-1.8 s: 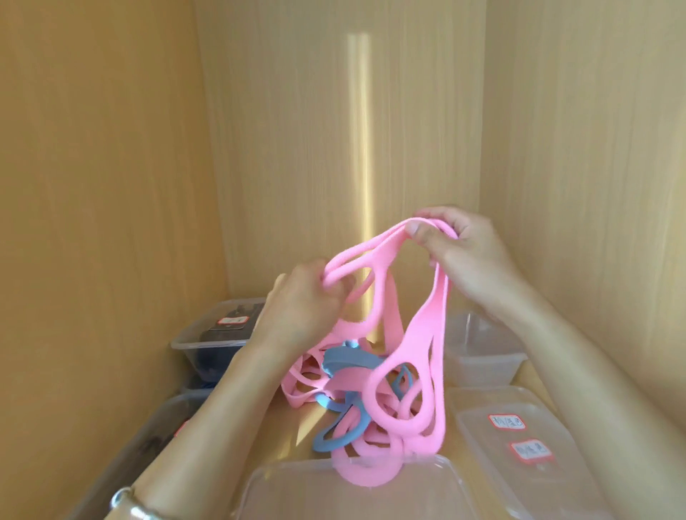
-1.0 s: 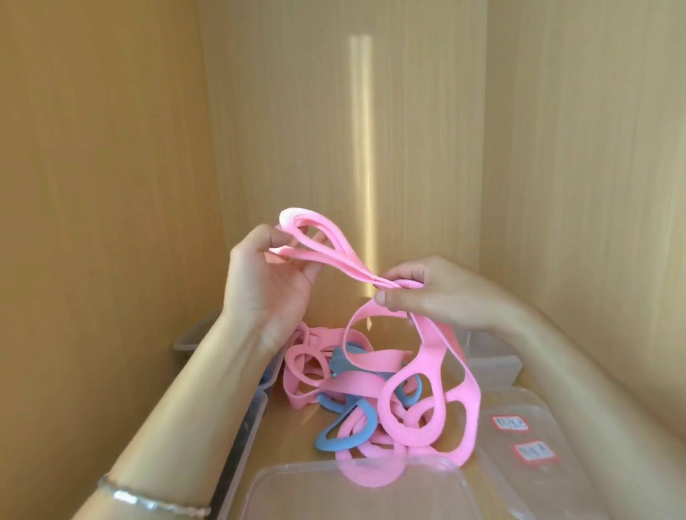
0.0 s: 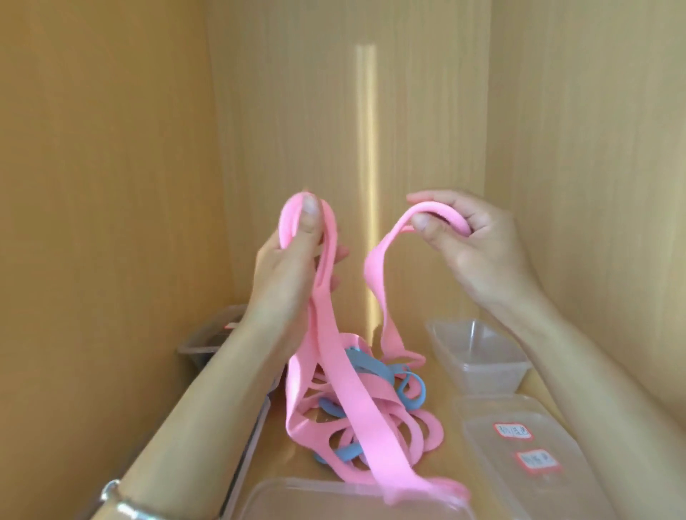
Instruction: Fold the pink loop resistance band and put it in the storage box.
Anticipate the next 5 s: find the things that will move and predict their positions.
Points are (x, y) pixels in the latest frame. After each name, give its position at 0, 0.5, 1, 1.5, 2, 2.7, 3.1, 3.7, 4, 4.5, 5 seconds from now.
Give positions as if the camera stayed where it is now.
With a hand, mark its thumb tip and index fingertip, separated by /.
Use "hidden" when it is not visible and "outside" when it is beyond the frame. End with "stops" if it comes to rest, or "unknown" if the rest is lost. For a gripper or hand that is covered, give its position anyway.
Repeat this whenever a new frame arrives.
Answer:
bunch of three pink loop resistance bands: (327, 338) (365, 356) (379, 356) (371, 363) (381, 366) (349, 338) (345, 331) (372, 251) (363, 219) (373, 256) (377, 257)
left hand: (321, 188)/(342, 214) (381, 232)/(410, 260) (423, 278)/(423, 271) (427, 302)/(424, 275) (405, 317)/(420, 285) (380, 229)/(354, 203) (378, 219)/(381, 229) (371, 273)/(402, 265) (327, 239)/(340, 186) (391, 270)/(403, 245) (389, 267)/(397, 248)
right hand: (410, 217)/(406, 200) (379, 253)/(376, 244) (380, 258)/(363, 213) (389, 264)/(367, 224) (395, 258)/(365, 233) (331, 291)/(347, 288) (338, 273)/(341, 290) (387, 180)/(384, 189) (385, 162)/(375, 181) (385, 173)/(377, 195) (421, 164)/(410, 192)

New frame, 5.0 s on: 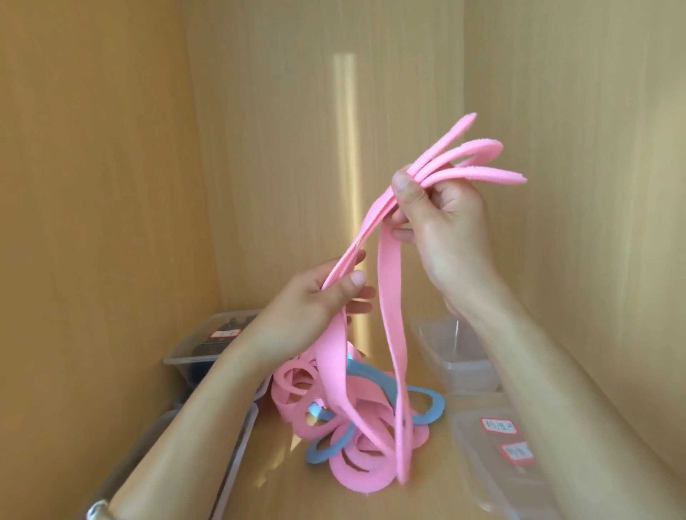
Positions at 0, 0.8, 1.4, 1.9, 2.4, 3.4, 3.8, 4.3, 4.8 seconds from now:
bunch of three pink loop resistance bands: (356, 263) (368, 286) (352, 285) (352, 279) (362, 276) (382, 281) (382, 269) (383, 273) (373, 283)
left hand: (368, 272)/(376, 254) (349, 319)/(375, 305) (389, 303)/(377, 304) (378, 275)/(385, 260) (383, 278)/(391, 261) (366, 300)/(394, 280) (360, 297)/(402, 255) (418, 310)/(408, 292) (389, 315)/(390, 290)
right hand: (395, 174)/(386, 199) (373, 197)/(370, 226) (367, 179)/(365, 211) (390, 170)/(387, 202) (387, 173)/(382, 190) (413, 152)/(411, 175) (423, 141)/(417, 165) (409, 145)/(404, 171) (399, 153)/(395, 178)

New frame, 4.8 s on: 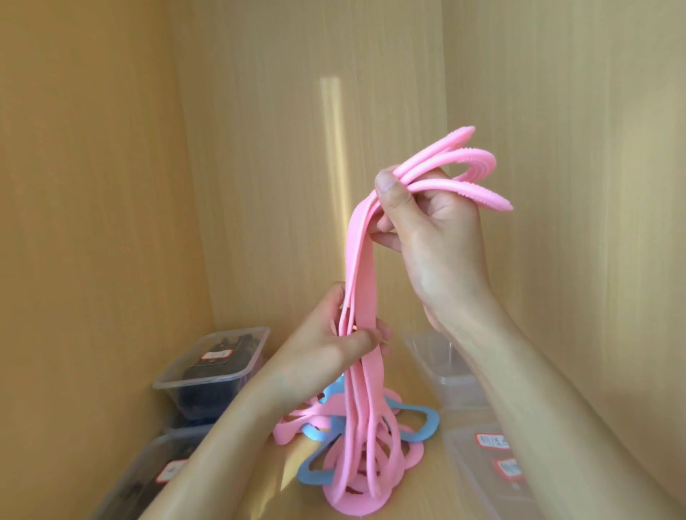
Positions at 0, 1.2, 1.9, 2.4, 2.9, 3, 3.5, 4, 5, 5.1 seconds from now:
bunch of three pink loop resistance bands: (359, 300) (325, 274) (308, 266) (334, 369) (378, 396) (378, 396) (380, 398) (370, 418) (337, 402) (345, 404)
left hand: (377, 330)/(378, 305) (329, 292)/(341, 292) (296, 249)/(299, 249) (324, 260)/(331, 263) (392, 296)/(397, 296) (394, 297)/(400, 295) (399, 298)/(400, 295) (346, 377)/(346, 336) (285, 358)/(286, 351) (298, 367)/(302, 363)
right hand: (379, 174)/(376, 198) (390, 190)/(389, 226) (379, 252)/(376, 274) (363, 354)/(371, 400) (322, 411)/(344, 329) (328, 409)/(343, 337) (361, 396)/(357, 390) (360, 424)/(349, 394) (363, 409)/(353, 409) (370, 403)/(363, 404)

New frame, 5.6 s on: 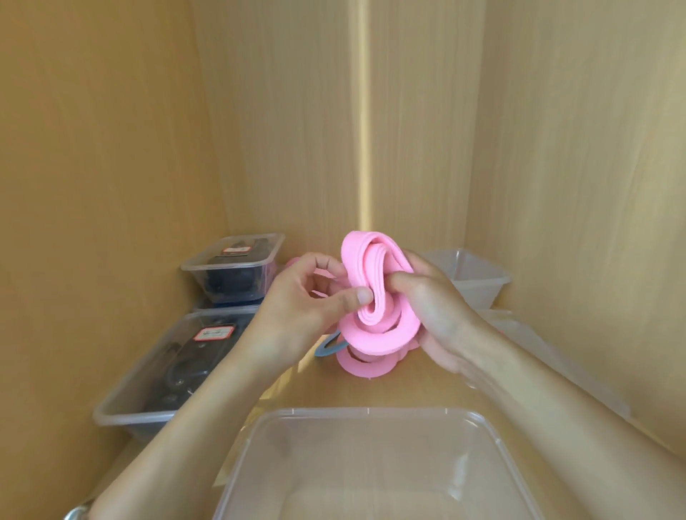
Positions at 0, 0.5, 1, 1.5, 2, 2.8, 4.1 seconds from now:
bunch of three pink loop resistance bands: (377, 292) (373, 311) (403, 259) (323, 368) (322, 389) (339, 374) (357, 392)
clear plastic storage box: (373, 472) (373, 472) (375, 460) (351, 415) (353, 405) (371, 395) (371, 395)
clear plastic lid with red-edged label: (541, 359) (541, 359) (541, 359) (541, 359) (541, 359) (541, 359) (513, 364)
left hand: (376, 297)/(354, 282) (396, 319)/(362, 293) (358, 393)/(373, 401) (314, 350)/(319, 369) (328, 314)/(325, 338) (351, 397)/(371, 336) (395, 366)/(363, 363)
right hand: (369, 286)/(357, 265) (346, 289)/(345, 284) (415, 214)/(388, 218) (325, 417)/(308, 338) (330, 410)/(301, 364) (336, 401)/(309, 368) (450, 356)/(478, 356)

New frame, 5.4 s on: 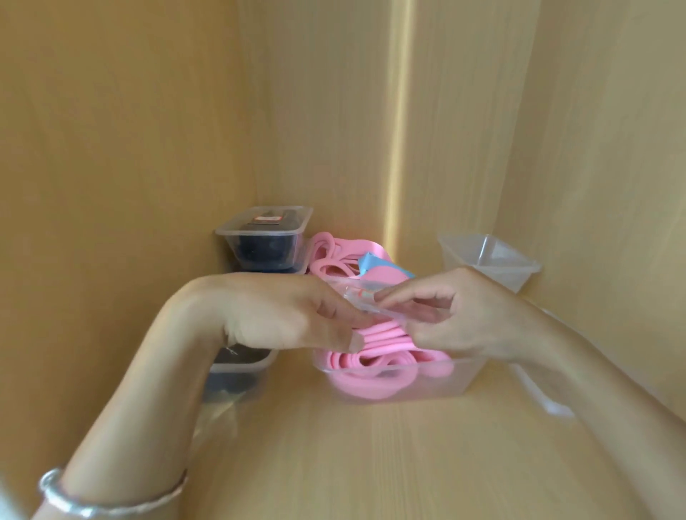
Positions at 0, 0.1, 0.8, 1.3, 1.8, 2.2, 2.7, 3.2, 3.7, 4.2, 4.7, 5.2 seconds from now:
bunch of three pink loop resistance bands: (381, 354) (389, 356) (397, 373) (428, 377) (428, 377) (428, 377) (428, 377) (428, 377) (428, 377) (428, 377) (428, 377) (440, 385)
clear plastic storage box: (399, 365) (399, 365) (399, 365) (399, 365) (399, 365) (399, 365) (399, 365) (399, 365) (399, 365) (399, 365) (399, 365) (427, 377)
clear plastic lid with red-edged label: (391, 303) (385, 285) (367, 309) (391, 342) (410, 340) (407, 340) (411, 337) (414, 333) (423, 334) (410, 334) (406, 334) (426, 345)
left hand: (382, 354)/(394, 349) (405, 348)/(389, 360) (379, 372)/(369, 365) (346, 317)/(322, 350) (428, 385)/(416, 305) (423, 377)/(413, 311) (427, 379)/(415, 312) (441, 381)/(420, 309) (459, 384)/(423, 313) (450, 346)/(409, 303) (453, 349)/(403, 295) (433, 412)/(428, 333)
right hand: (403, 333)/(364, 313) (405, 315)/(371, 293) (405, 326)/(368, 314) (416, 364)/(376, 348) (421, 307)/(404, 310) (415, 316)/(399, 296) (439, 300)/(408, 298) (443, 288)/(417, 302) (432, 292)/(425, 306) (434, 294)/(422, 310) (420, 319)/(388, 296) (433, 285)/(416, 301)

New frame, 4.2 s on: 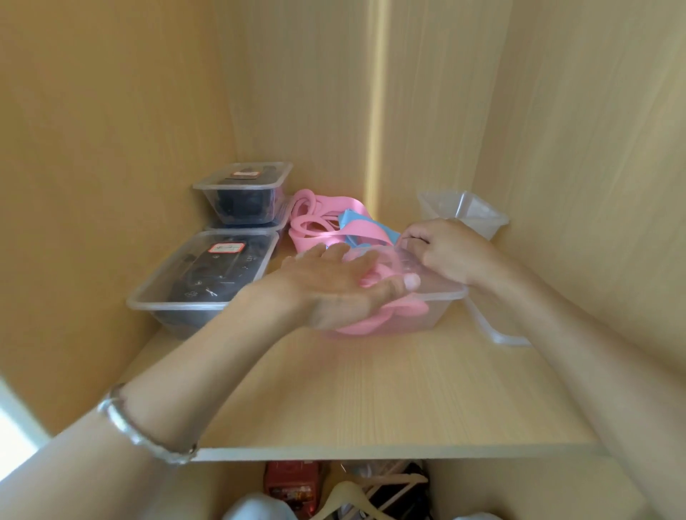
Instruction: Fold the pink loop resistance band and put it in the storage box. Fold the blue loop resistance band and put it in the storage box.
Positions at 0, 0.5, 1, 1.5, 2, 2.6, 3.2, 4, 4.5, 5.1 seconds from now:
bunch of three pink loop resistance bands: (375, 300) (375, 300) (394, 305) (349, 151) (289, 148) (253, 147) stops
clear plastic storage box: (381, 302) (381, 302) (396, 309) (352, 154) (242, 140) (246, 151) stops
clear plastic lid with red-edged label: (381, 273) (376, 273) (391, 279) (350, 130) (239, 127) (246, 127) stops
tangle of pink and blue resistance bands: (338, 223) (338, 223) (338, 223) (338, 223) (338, 223) (338, 223) (362, 216) (355, 206) (359, 216) (356, 215)
clear plastic storage box: (463, 212) (463, 212) (463, 212) (463, 212) (463, 212) (463, 212) (456, 203) (450, 179) (430, 132) (362, 309)
left hand: (413, 281)/(383, 248) (417, 285)/(379, 242) (394, 335)/(398, 273) (363, 188)/(352, 140) (294, 139)/(256, 138) (402, 239)/(390, 231) (384, 253)/(392, 259) (386, 199)/(393, 172) (394, 175)/(386, 186) (379, 253)/(393, 255)
right hand: (408, 241)/(396, 256) (392, 262)/(364, 242) (402, 228)/(388, 246) (451, 119)/(425, 136) (372, 230)/(369, 241) (418, 225)/(405, 232) (444, 212)/(451, 223) (455, 160)/(457, 173) (452, 129)/(458, 144) (433, 229)/(425, 252)

